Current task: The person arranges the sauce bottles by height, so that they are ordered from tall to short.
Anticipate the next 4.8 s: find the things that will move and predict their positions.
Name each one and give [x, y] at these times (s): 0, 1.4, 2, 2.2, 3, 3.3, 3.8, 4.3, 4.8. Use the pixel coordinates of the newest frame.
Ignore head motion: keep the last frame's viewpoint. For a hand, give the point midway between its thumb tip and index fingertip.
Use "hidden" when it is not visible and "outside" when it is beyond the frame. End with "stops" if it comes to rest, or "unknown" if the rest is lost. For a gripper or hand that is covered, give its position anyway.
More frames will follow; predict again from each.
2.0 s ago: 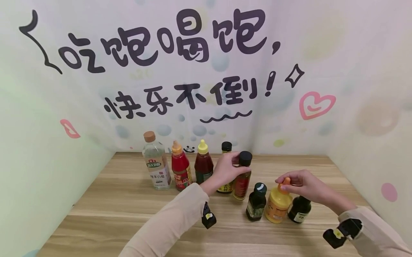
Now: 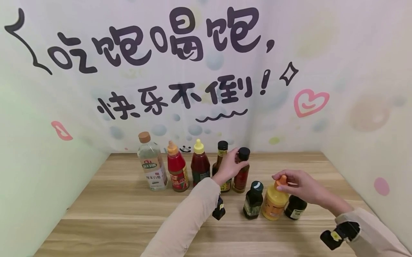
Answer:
yellow squeeze bottle with orange cap: [276, 199] [276, 199] [277, 182] [275, 175] [263, 172] [260, 172] stops
right hand: [273, 184] [275, 183] [276, 166] [274, 159] [261, 157] [259, 158] stops

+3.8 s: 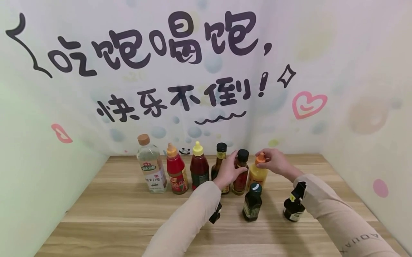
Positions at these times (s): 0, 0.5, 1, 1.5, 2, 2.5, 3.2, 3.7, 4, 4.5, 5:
dark bottle with white-marked cap: [252, 202] [252, 202] [252, 202] [252, 202] [252, 202] [252, 202] [252, 202] [252, 202] [255, 202] [262, 197] [266, 195]
left hand: [243, 160] [243, 160] [243, 161] [244, 157] [248, 161] [261, 179] [261, 192] [260, 191] [263, 190] [271, 185] [276, 183]
right hand: [255, 161] [255, 161] [256, 159] [271, 154] [292, 169] [294, 182] [294, 189] stops

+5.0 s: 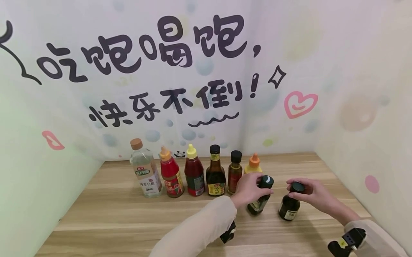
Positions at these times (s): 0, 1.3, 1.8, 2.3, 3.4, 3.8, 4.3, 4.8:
dark bottle with white-marked cap: [260, 196] [269, 185] [269, 183] stops
dark round bottle with white label: [291, 202] [291, 202] [291, 202] [291, 201] [292, 202] [294, 199] [297, 190] [296, 184]
left hand: [270, 183] [276, 174] stops
right hand: [287, 189] [287, 189] [287, 189] [288, 189] [289, 191] [292, 187] [296, 177] [294, 171]

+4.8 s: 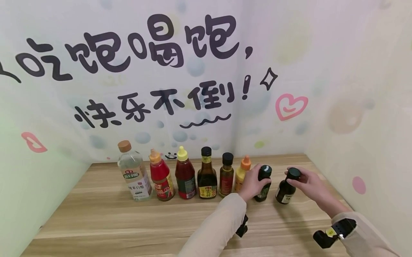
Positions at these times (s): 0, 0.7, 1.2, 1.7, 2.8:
dark round bottle with white label: [287, 186] [280, 184] stops
right hand: [285, 173] [278, 170] [277, 173] stops

